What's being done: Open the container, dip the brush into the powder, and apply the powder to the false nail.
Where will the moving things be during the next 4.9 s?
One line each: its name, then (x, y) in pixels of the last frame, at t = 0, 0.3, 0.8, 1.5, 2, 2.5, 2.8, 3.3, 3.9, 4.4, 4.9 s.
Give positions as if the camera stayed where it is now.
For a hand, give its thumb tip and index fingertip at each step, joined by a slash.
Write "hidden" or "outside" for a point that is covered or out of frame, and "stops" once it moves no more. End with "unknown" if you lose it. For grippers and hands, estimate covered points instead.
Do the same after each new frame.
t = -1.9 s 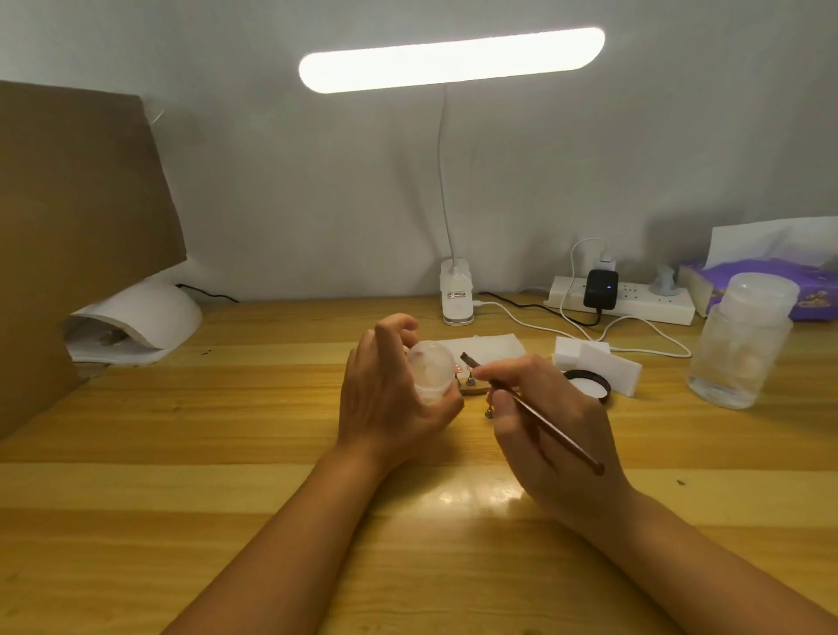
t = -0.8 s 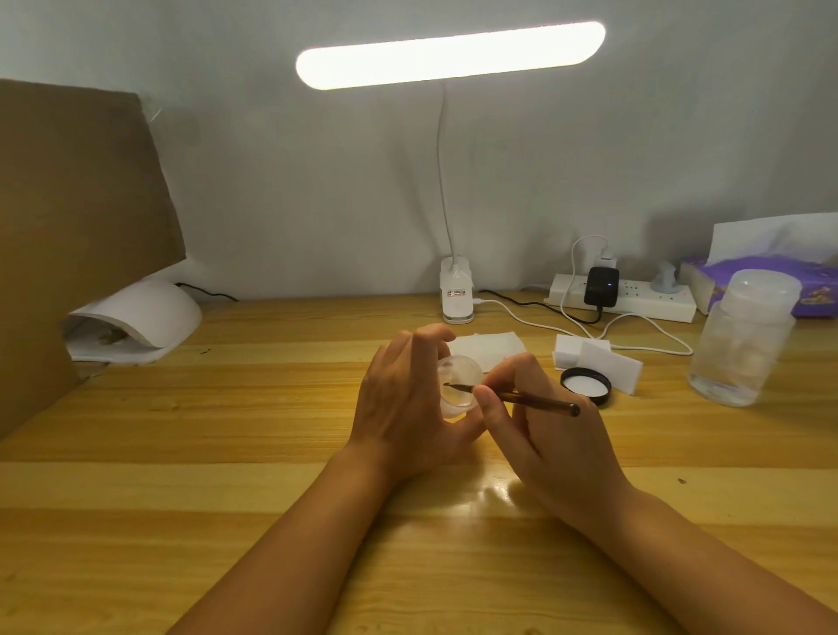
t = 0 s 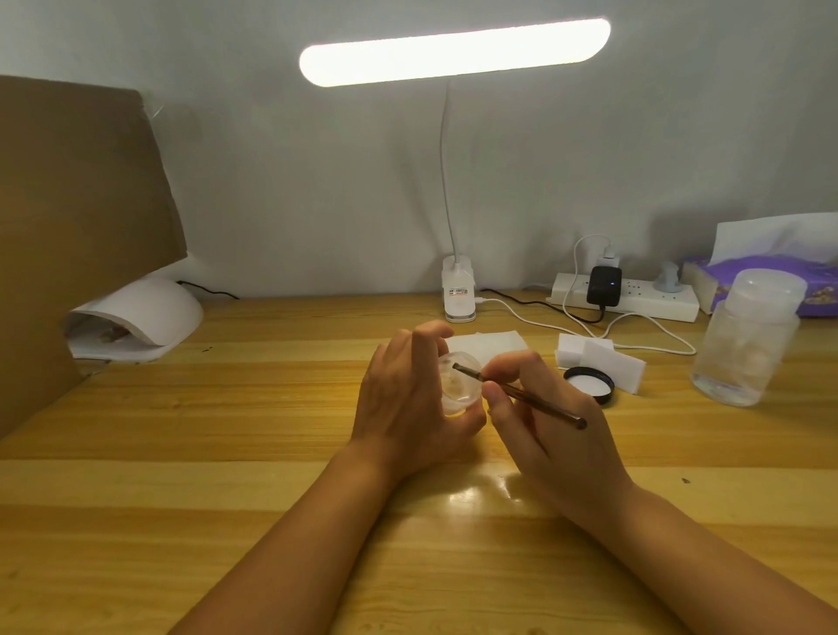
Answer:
small translucent jar: (458, 381) (410, 356) (376, 361) (378, 367) stops
brown nail brush: (520, 395) (541, 389) (606, 364) (603, 375) (594, 381) (585, 386) (587, 386) (586, 388) (604, 378) (592, 386) (588, 390)
left hand: (484, 389)/(447, 332) (442, 362)/(385, 322) (398, 368)/(347, 327) (497, 407)/(474, 402) (502, 406)/(497, 400) (499, 408)/(492, 404) (499, 406)/(493, 402) (498, 407)/(492, 404) stops
right hand: (489, 386)/(484, 373) (507, 365)/(495, 355) (531, 352)/(550, 371) (530, 352)/(538, 366) (523, 364)/(530, 381) (510, 372)/(521, 387) (512, 381)/(522, 389) (510, 376)/(522, 388) (531, 348)/(529, 361) (515, 372)/(522, 385) (514, 383)/(526, 394)

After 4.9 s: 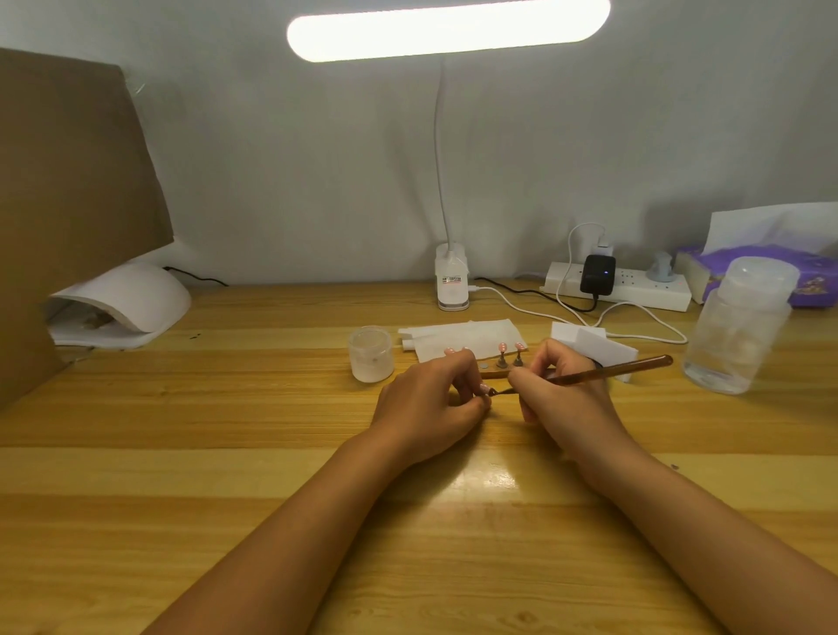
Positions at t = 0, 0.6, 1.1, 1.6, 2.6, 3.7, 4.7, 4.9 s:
brown nail brush: (581, 377) (579, 379) (607, 388) (537, 394) (543, 391) (512, 413) (516, 400) (515, 402)
false nail on small stand: (484, 391) (486, 391) (493, 370) (496, 356) (515, 355) (491, 388) (488, 376) (486, 372)
false nail on small stand: (501, 356) (501, 356) (501, 356) (501, 356) (501, 356) hidden (510, 372) (508, 372)
wooden nail stand holder strip: (491, 373) (491, 373) (491, 373) (489, 372) (484, 371) (492, 395) (493, 385) (491, 384)
left hand: (490, 395)/(483, 395) (490, 395)/(485, 391) (497, 373)/(491, 370) (488, 367)/(490, 356) (457, 370)/(438, 332) (488, 397)/(489, 374) (472, 382)/(464, 354) (472, 383)/(454, 351)
right hand: (507, 370)/(519, 381) (502, 364)/(515, 378) (542, 325)/(548, 329) (492, 375)/(506, 339) (500, 361)/(519, 326) (503, 391)/(499, 355) (520, 386)/(511, 345) (515, 390)/(507, 347)

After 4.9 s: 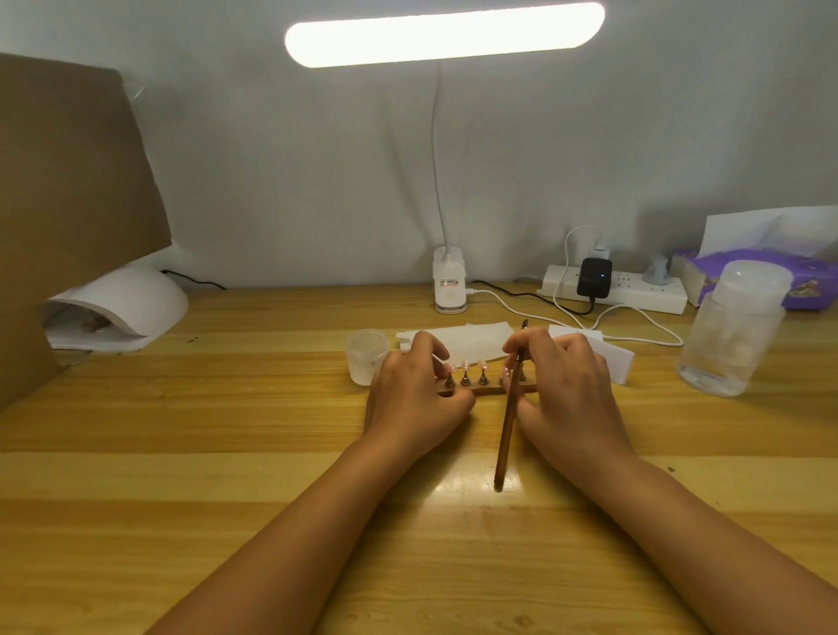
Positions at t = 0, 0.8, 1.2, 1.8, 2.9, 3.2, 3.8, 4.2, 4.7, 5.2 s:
small translucent jar: (367, 357) (372, 351) (374, 348) (468, 373) (465, 370) (456, 358) (360, 349) (357, 356) stops
brown nail brush: (512, 405) (501, 417) (505, 398) (575, 352) (551, 357) (559, 364) (584, 368) (595, 364) (589, 378) (596, 373)
false nail on small stand: (505, 374) (488, 392) (490, 391) (491, 395) (491, 395) (491, 395) (491, 395) (490, 389) stops
left hand: (469, 386)/(452, 354) (430, 347)/(411, 312) (393, 363)/(350, 325) (489, 400)/(464, 329) (490, 391)/(459, 329) (478, 379)/(445, 324) (386, 370)/(338, 324) (491, 387)/(477, 380) (500, 393)/(494, 390) (502, 390)/(495, 389)
right hand: (513, 392)/(504, 350) (487, 401)/(487, 363) (486, 383)/(496, 352) (505, 353)/(516, 350) (490, 356)/(503, 356) (495, 356)/(505, 349) (519, 355)/(525, 369) (539, 341)/(525, 350) (513, 344)/(522, 351) (515, 349)/(519, 355)

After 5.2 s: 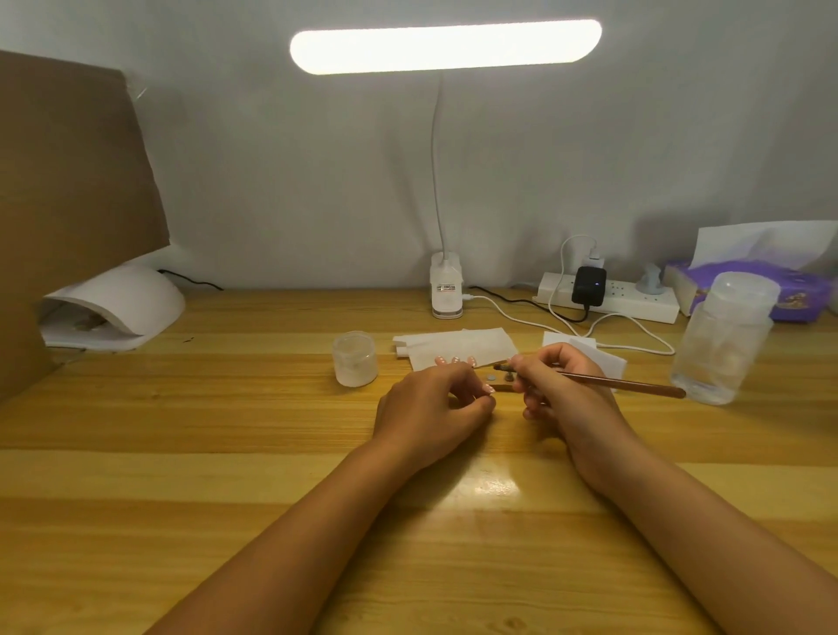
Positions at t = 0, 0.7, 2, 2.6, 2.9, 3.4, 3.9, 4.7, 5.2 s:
brown nail brush: (589, 380) (587, 389) (588, 389) (596, 385) (580, 389) (575, 395) (600, 383) (582, 388) (582, 395)
right hand: (511, 355)/(514, 361) (512, 363)/(517, 380) (508, 379)/(520, 392) (519, 360)/(524, 375) (506, 369)/(514, 384) (500, 374)/(511, 390) (525, 360)/(531, 377) (507, 381)/(519, 392) (509, 364)/(527, 366)

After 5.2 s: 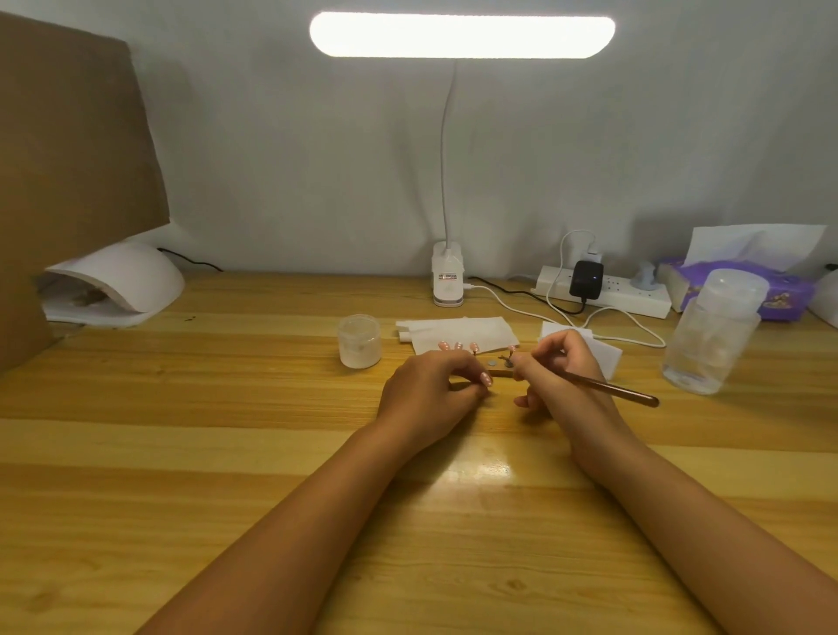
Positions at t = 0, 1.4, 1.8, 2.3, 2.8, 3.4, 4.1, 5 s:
brown nail brush: (580, 380) (586, 377) (574, 382) (577, 382) (587, 368) (579, 371) (584, 369) (539, 383)
left hand: (489, 382)/(494, 378) (491, 383)/(496, 376) (489, 380)/(494, 374) (489, 380)/(495, 372) (488, 382)/(494, 379) (490, 386)/(493, 381) (480, 376)/(489, 373) (499, 375)/(475, 350)
right hand: (511, 349)/(528, 351) (514, 354)/(521, 367) (499, 360)/(513, 369) (500, 369)/(512, 373) (514, 345)/(527, 353) (506, 351)/(514, 360) (520, 348)/(526, 350) (491, 373)/(501, 344)

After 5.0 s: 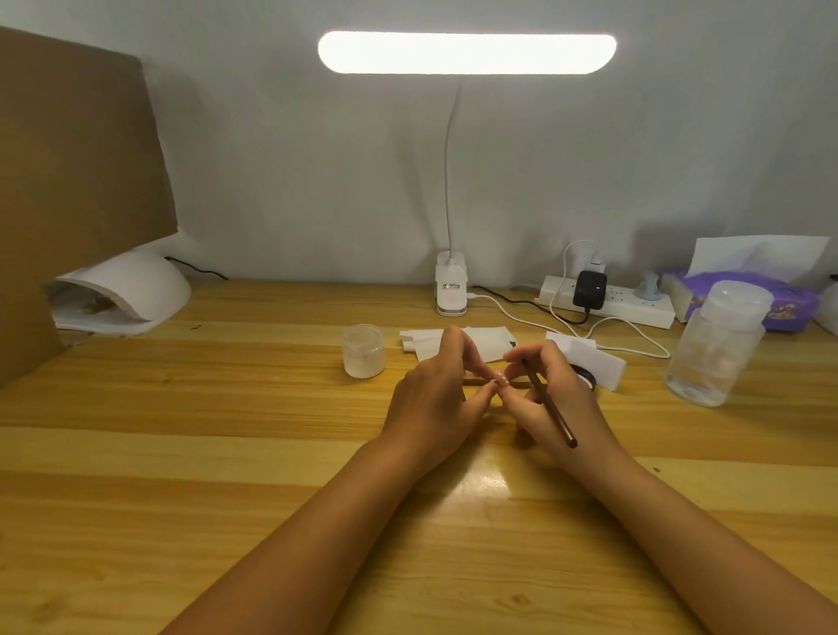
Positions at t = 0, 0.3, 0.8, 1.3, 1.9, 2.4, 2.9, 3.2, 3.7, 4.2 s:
brown nail brush: (543, 394) (543, 395) (561, 391) (587, 388) (575, 393) (590, 387) (577, 393) stops
false nail on small stand: (500, 380) (496, 379) (491, 385) (487, 392) stops
left hand: (503, 386)/(479, 361) (499, 388)/(486, 360) (496, 387)/(493, 382) (493, 395)/(494, 389) stops
right hand: (495, 383)/(505, 354) (494, 382)/(507, 353) (522, 356)/(519, 352) (517, 359)/(526, 365) (501, 376)/(513, 382) (514, 369)/(521, 375) (501, 380)/(513, 378) (504, 380)/(516, 378) (504, 368)/(515, 373) (504, 382)/(516, 379)

